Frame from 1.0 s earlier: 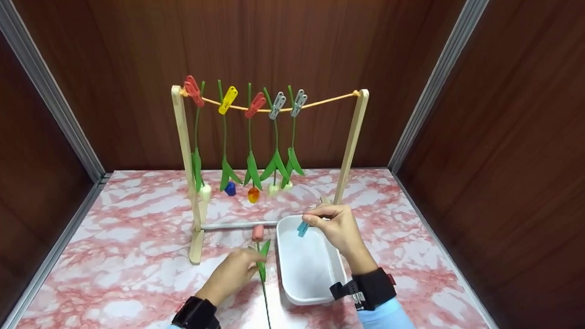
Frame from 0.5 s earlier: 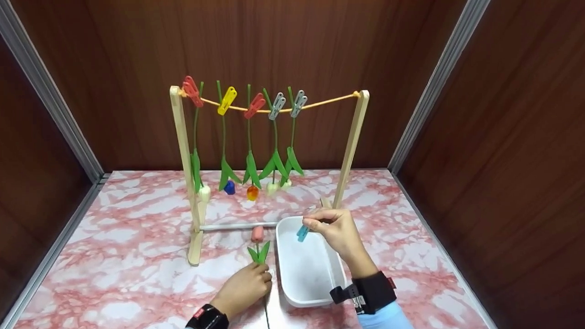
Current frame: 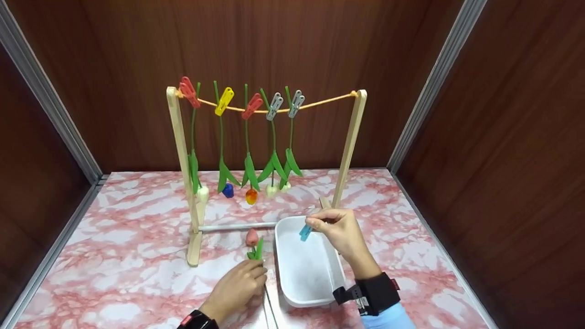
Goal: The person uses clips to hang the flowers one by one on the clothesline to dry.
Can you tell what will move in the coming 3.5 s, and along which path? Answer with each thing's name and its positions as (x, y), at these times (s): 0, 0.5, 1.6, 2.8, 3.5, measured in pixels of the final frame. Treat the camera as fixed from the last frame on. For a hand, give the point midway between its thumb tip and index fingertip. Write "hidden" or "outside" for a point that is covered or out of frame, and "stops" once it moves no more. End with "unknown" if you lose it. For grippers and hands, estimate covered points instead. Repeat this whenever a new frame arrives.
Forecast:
pink artificial tulip: (261, 269) (265, 222) (318, 149) (318, 150) (315, 146)
blue clothespin: (306, 232) (317, 207) (334, 85) (319, 103) hidden
left hand: (268, 278) (273, 215) (325, 141) (324, 142) unknown
right hand: (312, 217) (325, 191) (343, 67) (321, 86) unknown

